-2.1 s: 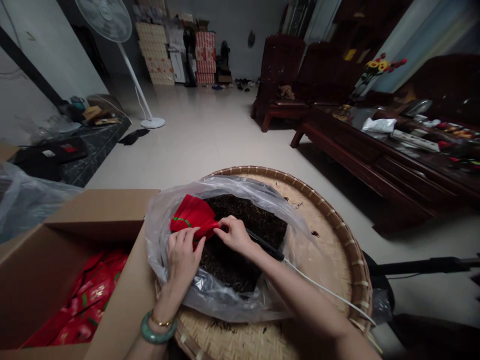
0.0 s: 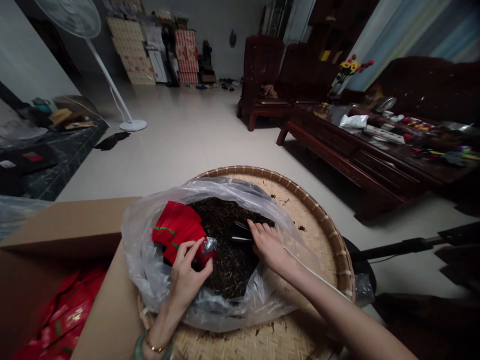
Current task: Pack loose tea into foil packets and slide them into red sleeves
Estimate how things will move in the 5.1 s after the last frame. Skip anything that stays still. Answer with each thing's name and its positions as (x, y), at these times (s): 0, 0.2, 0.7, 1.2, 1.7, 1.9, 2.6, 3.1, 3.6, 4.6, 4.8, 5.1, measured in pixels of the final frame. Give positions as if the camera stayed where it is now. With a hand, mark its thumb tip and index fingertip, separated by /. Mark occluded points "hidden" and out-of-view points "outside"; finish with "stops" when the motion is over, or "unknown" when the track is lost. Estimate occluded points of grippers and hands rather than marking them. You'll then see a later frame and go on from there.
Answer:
black handheld heat sealer with white cord: (252, 235) (249, 241) (254, 249) stops
right hand: (259, 243)/(248, 223) (244, 243)/(240, 225) (213, 222)/(209, 219) (219, 220)/(214, 207) (228, 214)/(217, 215) (225, 217)/(218, 216) (232, 223)/(226, 222) (235, 221)/(224, 220) (227, 228)/(215, 224) (220, 256)/(207, 244) (222, 253)/(209, 251) (214, 256)/(199, 244)

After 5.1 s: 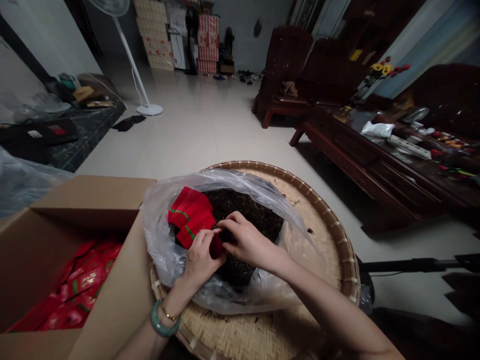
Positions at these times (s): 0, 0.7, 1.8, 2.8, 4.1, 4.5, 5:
red foil tea packet with green stripe: (216, 245) (218, 245) (223, 251) (226, 243) (226, 257) stops
left hand: (221, 249)/(221, 231) (221, 248)/(220, 230) (226, 259)/(230, 243) (232, 262)/(227, 255) (229, 241)/(228, 245) (236, 253)/(232, 253) (239, 259)/(236, 254)
right hand: (227, 242)/(214, 230) (231, 243)/(219, 234) (234, 240)/(230, 243) (245, 237)/(241, 224) (234, 240)/(238, 239) (229, 243)/(233, 247) (234, 236)/(233, 235)

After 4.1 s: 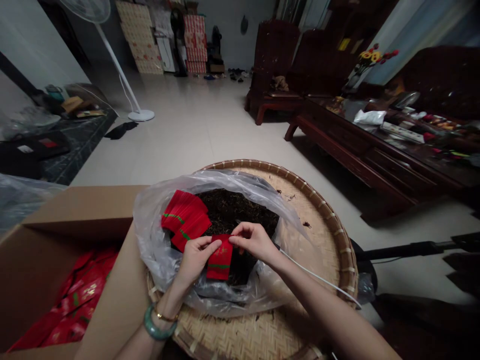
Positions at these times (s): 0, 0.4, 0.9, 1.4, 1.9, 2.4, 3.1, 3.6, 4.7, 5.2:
red foil tea packet with green stripe: (220, 258) (217, 260) (220, 260) (217, 256) (219, 261) (218, 262) (219, 261) (218, 260) (223, 261) (65, 276)
black handheld heat sealer with white cord: (260, 238) (260, 238) (260, 238) (250, 231) (238, 241) (238, 240) (236, 239) (237, 236) (246, 236) (246, 236)
left hand: (222, 242)/(223, 246) (230, 254)/(227, 253) (233, 259)/(232, 254) (230, 252)/(227, 247) (233, 256)/(229, 253) (233, 256)/(231, 253) (234, 256)/(231, 254) (216, 232)/(231, 250) (225, 243)/(236, 251) (182, 227)/(194, 231)
right hand: (226, 240)/(232, 239) (222, 244)/(227, 247) (228, 236)/(227, 236) (254, 245)/(250, 229) (244, 250)/(236, 241) (244, 248)/(237, 241) (242, 249)/(236, 239) (242, 245)/(237, 236) (233, 239)/(237, 246) (244, 223)/(234, 233)

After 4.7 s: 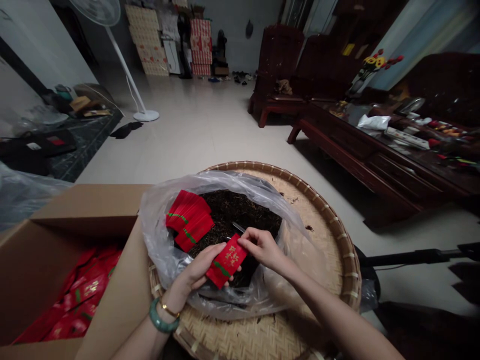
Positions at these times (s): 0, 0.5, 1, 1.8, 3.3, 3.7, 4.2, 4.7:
red foil tea packet with green stripe: (227, 261) (76, 270) hidden hidden hidden hidden hidden hidden
red foil tea packet with green stripe: hidden (195, 225) (195, 226) (216, 234) (224, 242) stops
left hand: (229, 243)/(239, 252) (187, 226)/(198, 230) (193, 236)/(192, 221) (216, 236)/(211, 238) (225, 241)/(220, 240) (216, 231)/(219, 226) (211, 230)/(207, 218) (226, 242)/(225, 228)
right hand: (237, 239)/(241, 246) (248, 224)/(238, 233) (237, 233)/(234, 240) (232, 234)/(232, 210) (235, 232)/(234, 234) (226, 247)/(219, 237) (238, 231)/(223, 242) (249, 217)/(233, 233)

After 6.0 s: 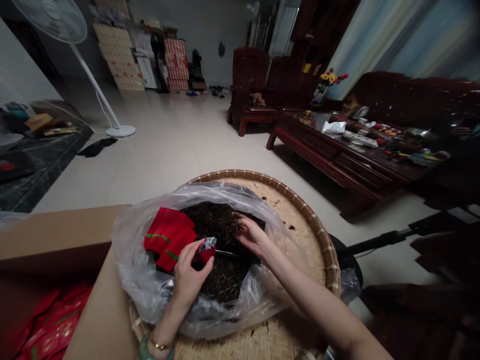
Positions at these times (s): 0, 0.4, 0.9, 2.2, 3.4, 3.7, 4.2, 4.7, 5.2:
right hand: (237, 222)/(235, 215) (232, 225)/(227, 225) (237, 218)/(228, 216) (225, 228)/(209, 227) (214, 257)/(209, 227) (217, 246)/(208, 237) (213, 248)/(205, 245) (207, 255)/(199, 240) (218, 249)/(208, 239)

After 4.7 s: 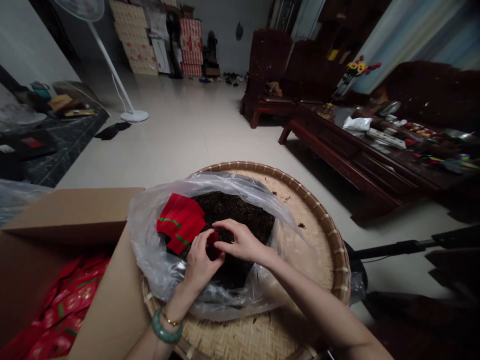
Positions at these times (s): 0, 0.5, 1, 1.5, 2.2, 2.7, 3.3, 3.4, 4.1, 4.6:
red foil tea packet with green stripe: (214, 244) (216, 244) (216, 244) (215, 243) (220, 243) (227, 250) (217, 250) (216, 250) (216, 252) (219, 259)
black handheld heat sealer with white cord: (251, 245) (251, 245) (251, 245) (251, 245) (251, 245) (251, 245) (251, 245) (248, 241) (242, 233) (236, 235)
left hand: (220, 249)/(216, 230) (220, 249)/(215, 230) (219, 247)/(217, 230) (220, 248)/(216, 230) (228, 253)/(222, 242) (232, 266)/(229, 254) (227, 249)/(225, 242) (227, 250)/(224, 241) (228, 251)/(224, 245) (232, 260)/(230, 253)
right hand: (218, 243)/(211, 228) (229, 238)/(221, 227) (232, 242)/(227, 244) (226, 240)/(221, 235) (234, 237)/(231, 231) (224, 232)/(234, 239) (234, 236)/(236, 226) (243, 247)/(240, 231) (244, 245)/(237, 232) (239, 244)/(233, 235)

